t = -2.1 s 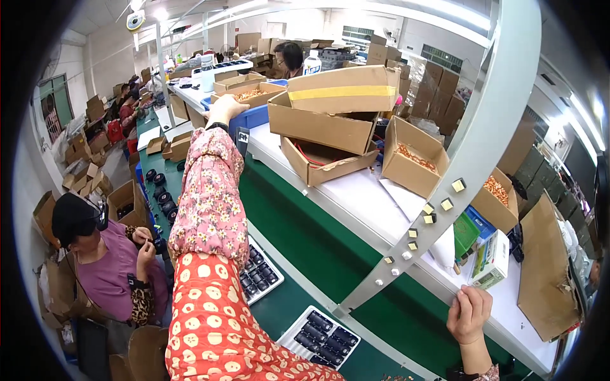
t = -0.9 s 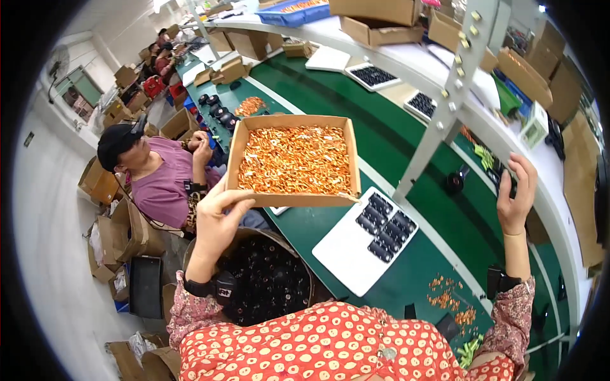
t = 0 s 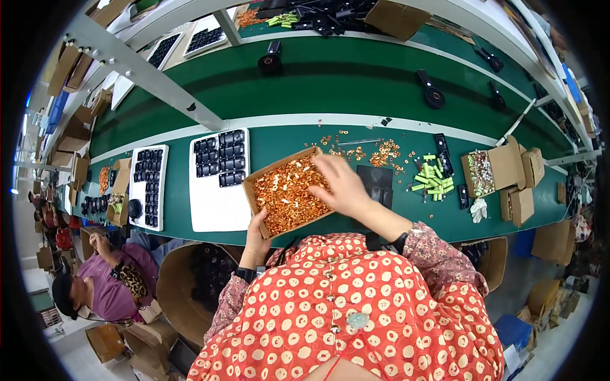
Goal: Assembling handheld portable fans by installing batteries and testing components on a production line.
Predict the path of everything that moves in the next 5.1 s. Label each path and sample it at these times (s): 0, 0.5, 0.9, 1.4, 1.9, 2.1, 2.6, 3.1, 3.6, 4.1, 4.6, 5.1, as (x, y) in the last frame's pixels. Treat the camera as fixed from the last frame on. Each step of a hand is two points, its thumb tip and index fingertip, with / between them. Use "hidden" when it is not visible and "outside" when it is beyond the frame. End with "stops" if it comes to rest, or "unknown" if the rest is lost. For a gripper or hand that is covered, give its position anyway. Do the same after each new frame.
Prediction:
shallow cardboard box of copper parts: (289, 192) (307, 197) (320, 191) (300, 198) (302, 197) (304, 196) (305, 190) (297, 198) (291, 202) (299, 201) (291, 204) (286, 206)
first handful of copper parts: hidden hidden (334, 176) (388, 151) (390, 151) (389, 156) stops
second handful of copper parts: hidden hidden hidden hidden hidden hidden hidden (312, 186) (324, 152) (325, 159) stops
left hand: (267, 209)/(276, 202) (283, 212)/(289, 205) (297, 204)/(300, 197) (278, 215)/(284, 210) (281, 208)/(285, 203) (281, 205)/(287, 200) (284, 205)/(291, 198) (279, 212)/(283, 206) (271, 216)/(276, 212) (278, 214)/(285, 208) (271, 218)/(276, 211) (265, 224)/(271, 218)
right hand: (316, 190)/(323, 157) (313, 206)/(308, 191) (334, 177)/(337, 173) (387, 150)/(391, 145) (391, 148)/(393, 143) (364, 156)/(363, 153) (302, 201)/(312, 175) (311, 186)/(313, 178) (321, 157)/(327, 153) (291, 200)/(294, 180) (301, 191)/(302, 182) (315, 162)/(323, 155)

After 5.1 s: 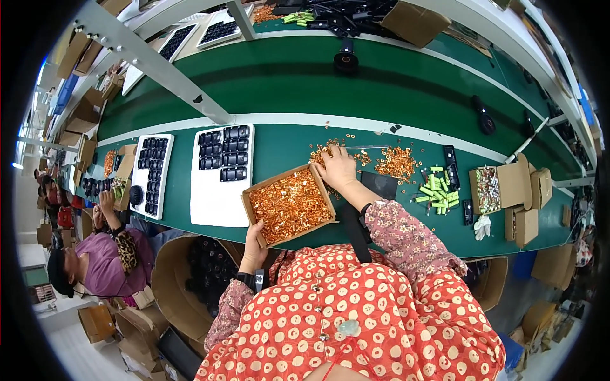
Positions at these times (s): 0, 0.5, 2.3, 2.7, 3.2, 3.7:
shallow cardboard box of copper parts: (288, 205) (296, 202) (291, 195) (248, 201) (112, 197) (49, 111)
left hand: (264, 221)/(272, 216) (272, 216)/(279, 210) (263, 218)/(273, 210) (231, 228)/(238, 214) (101, 231)/(106, 212) unknown
right hand: (321, 163)/(330, 157) (326, 164)/(326, 161) (408, 152)/(410, 150) (417, 156)/(417, 141) (422, 163)/(427, 144) (407, 150)/(412, 137)

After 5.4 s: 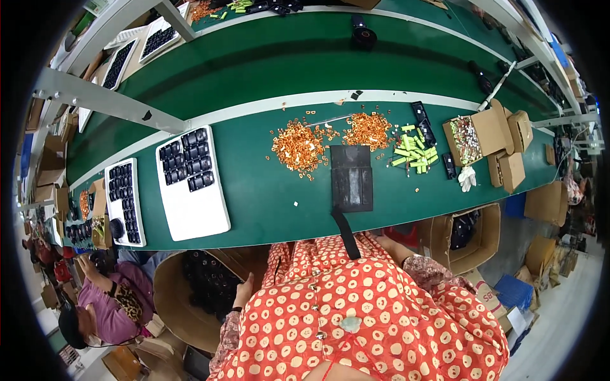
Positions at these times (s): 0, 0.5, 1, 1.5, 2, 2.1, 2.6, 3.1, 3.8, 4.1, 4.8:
left hand: (261, 277)/(257, 282) (280, 264)/(284, 264) (351, 258)/(350, 255) (339, 243)/(337, 240) (308, 217)/(306, 213) (300, 224)/(297, 220) (308, 250)/(308, 246) (378, 203)/(383, 194) (412, 158)/(413, 147) (430, 154)/(435, 146) (469, 209)/(461, 197)
right hand: (373, 238)/(372, 239) (354, 251)/(354, 254) (409, 262)/(410, 266) (408, 263)/(409, 264) (394, 243)/(394, 239) (396, 236)/(395, 231) (447, 139)/(445, 135) (426, 123)/(438, 120) (493, 208)/(493, 208) (470, 225)/(475, 233) (469, 222)/(467, 230)

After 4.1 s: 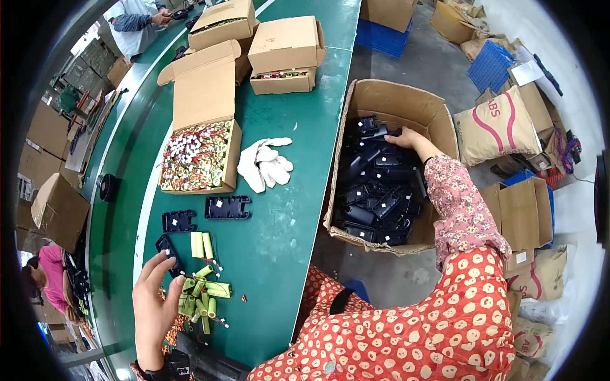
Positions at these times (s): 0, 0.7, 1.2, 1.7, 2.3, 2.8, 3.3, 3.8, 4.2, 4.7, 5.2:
bunch of black plastic handle shells: (374, 155) (371, 156) (369, 167) (377, 169) (384, 126) (167, 254) (178, 237) (195, 211) (171, 247) (163, 245) (163, 281)
black plastic handle shell: hidden hidden hidden hidden hidden hidden (124, 249) (124, 249) (124, 249) (124, 249) (144, 206)
left hand: (183, 280)/(177, 261) (358, 140)/(339, 147) (368, 147)/(338, 151) (378, 141)/(370, 154) (382, 67)/(377, 76) (145, 239)/(159, 223) (149, 208)/(167, 203) (150, 178)/(176, 190) (165, 200)/(160, 192) outside outside
right hand: (389, 139)/(405, 128) (384, 139)/(396, 140) (375, 146)/(392, 156) (378, 140)/(385, 151) (392, 57)/(375, 63) (147, 228)/(167, 207) (161, 201)/(194, 190) (196, 158)/(215, 155) (187, 211)/(167, 180) (219, 204)/(215, 205) (150, 206)/(150, 180)

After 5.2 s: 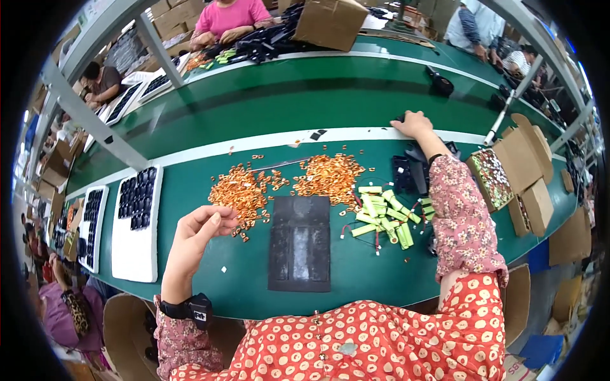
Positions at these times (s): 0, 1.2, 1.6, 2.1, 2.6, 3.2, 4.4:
black plastic handle shell: (402, 120) (310, 233) (292, 252) hidden hidden hidden hidden
bunch of black round fan heads: hidden hidden hidden (213, 323) (213, 323) (212, 322) (187, 333)
left hand: (223, 214)/(234, 211) (168, 281)/(153, 267) (174, 366)/(179, 368) (214, 354)/(206, 353) (204, 362)/(216, 364) (215, 318)/(224, 322) (172, 338)/(181, 328)
right hand: (396, 122)/(411, 114) (322, 238)/(329, 223) (303, 243)/(282, 207) (175, 323)/(172, 322) (211, 317)/(200, 314) (201, 327)/(198, 310) (166, 321)/(181, 324)

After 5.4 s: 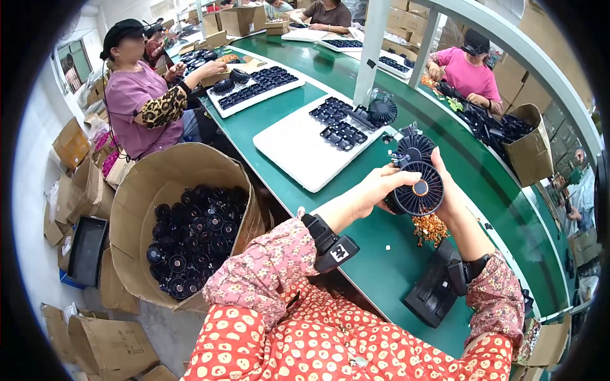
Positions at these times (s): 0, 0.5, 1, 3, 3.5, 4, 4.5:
bunch of black round fan heads: (416, 176) (387, 170) (387, 170) hidden hidden hidden hidden
black round fan head: (381, 110) (381, 110) (394, 109) hidden hidden hidden hidden
left hand: (424, 175)/(420, 174) (374, 179)/(359, 169) (321, 170)/(315, 156) (222, 292)/(206, 279) (219, 285)/(206, 279) (215, 276)/(208, 280) (217, 274)/(216, 283)
right hand: (443, 147)/(416, 154) (418, 125)/(422, 133) (396, 110)/(406, 103) (220, 269)/(234, 275) (215, 267)/(231, 274) (212, 267)/(225, 271) (217, 279)/(226, 273)

